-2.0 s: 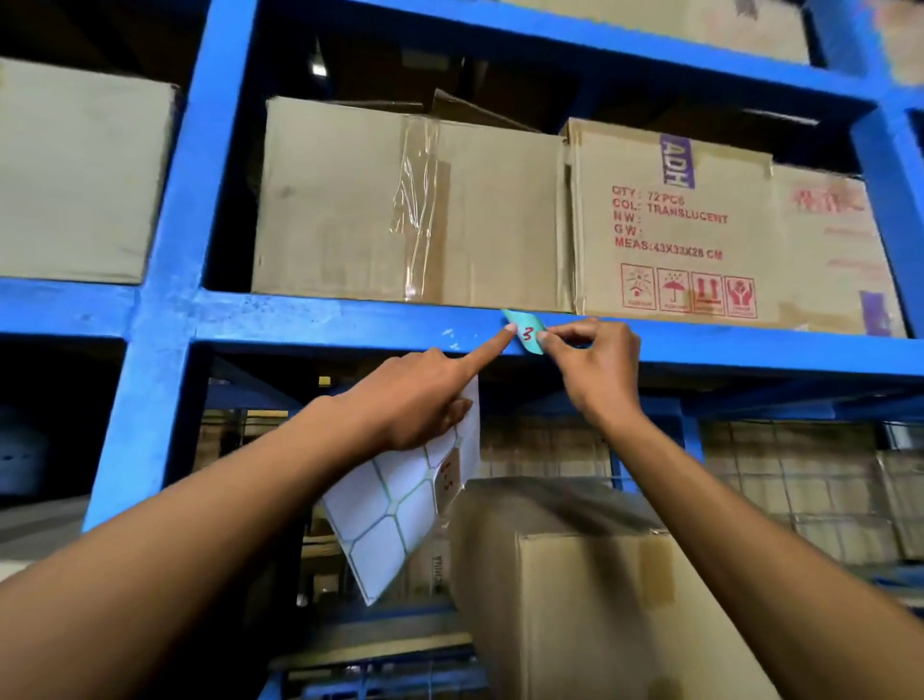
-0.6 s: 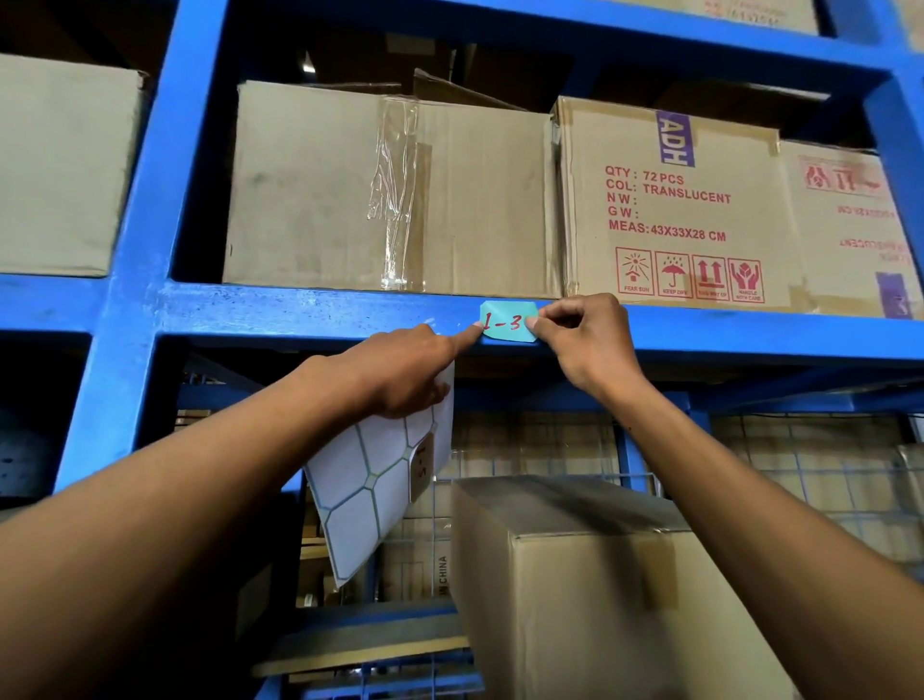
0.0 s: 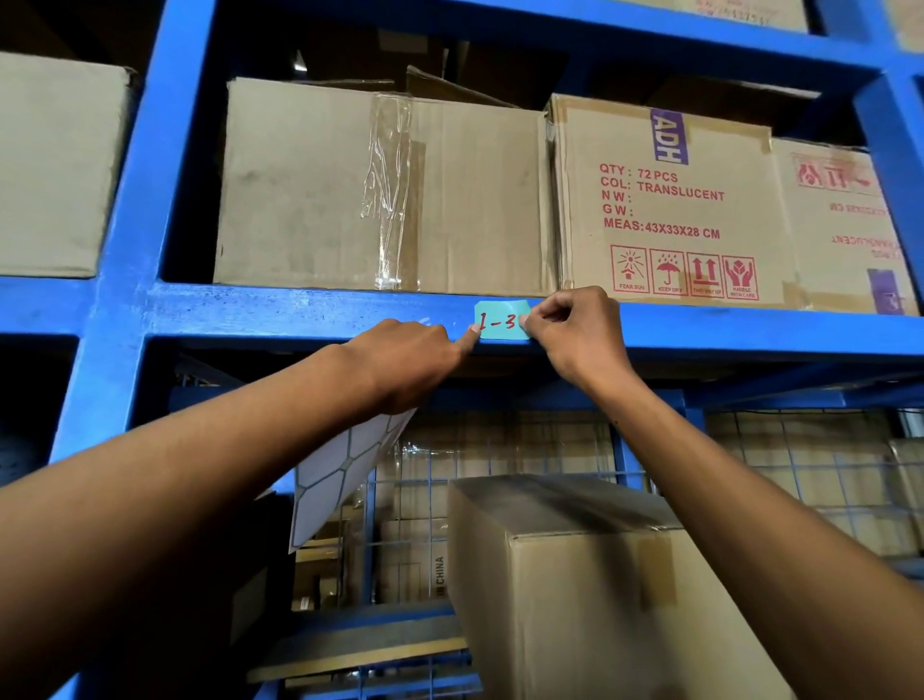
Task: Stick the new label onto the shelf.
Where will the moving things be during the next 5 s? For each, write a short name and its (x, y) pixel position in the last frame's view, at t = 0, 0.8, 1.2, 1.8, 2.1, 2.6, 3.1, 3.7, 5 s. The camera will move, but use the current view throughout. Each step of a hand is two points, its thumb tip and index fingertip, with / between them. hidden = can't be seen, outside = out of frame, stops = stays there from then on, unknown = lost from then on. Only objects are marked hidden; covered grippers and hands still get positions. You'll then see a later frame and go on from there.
white label backing sheet: (342, 459) (336, 458) (340, 464) (371, 473) (369, 499) (392, 506) (499, 590) (542, 623) (463, 667)
tan label marked 1-5: hidden hidden hidden hidden hidden hidden (539, 548) (581, 581) (508, 590)
left hand: (435, 351)/(488, 303) (425, 339)/(486, 302) (423, 345)/(484, 303) (431, 367)/(490, 297) (423, 381)/(488, 308) (440, 396)/(485, 314) (468, 467)/(424, 381) (494, 495)/(444, 409) (432, 529)/(408, 439)
right hand: (521, 312)/(527, 320) (552, 310)/(567, 315) (535, 359)/(522, 287) (563, 396)/(568, 312) (543, 402)/(535, 317) (542, 383)/(537, 314) (559, 530)/(553, 500) (597, 578)/(587, 542) (518, 608)/(516, 616)

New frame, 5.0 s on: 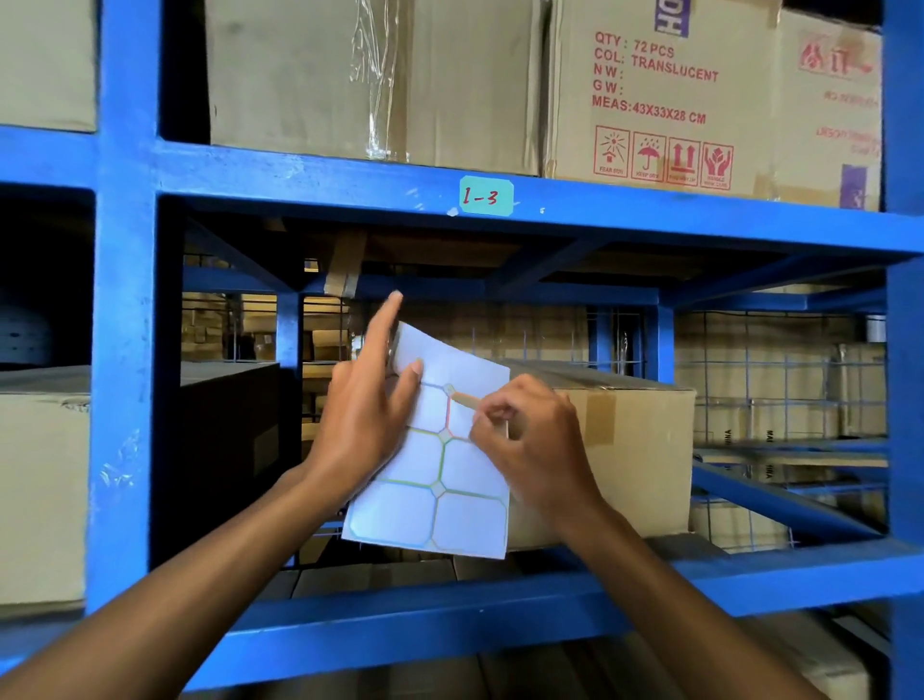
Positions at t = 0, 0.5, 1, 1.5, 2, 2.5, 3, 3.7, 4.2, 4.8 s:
white label backing sheet: (437, 447) (445, 569) (491, 593) outside outside outside outside outside outside outside
tan label marked 1-5: (474, 403) (505, 444) (512, 475) (525, 571) (508, 631) (506, 633) (506, 629) stops
left hand: (416, 359)/(397, 285) (454, 449)/(476, 470) (492, 458)/(495, 490) (476, 637)/(483, 578) outside/(493, 608) (446, 693)/(485, 599) (435, 676)/(485, 597) (431, 682)/(484, 600) (420, 681)/(484, 607) (424, 665)/(498, 618)
right hand: (480, 414)/(478, 419) (521, 444)/(521, 444) (536, 468)/(542, 438) (548, 574)/(544, 572) (524, 631)/(519, 618) (523, 633)/(517, 618) (525, 626)/(519, 616) (524, 615)/(522, 617) (526, 614)/(537, 627) (510, 618)/(519, 584)

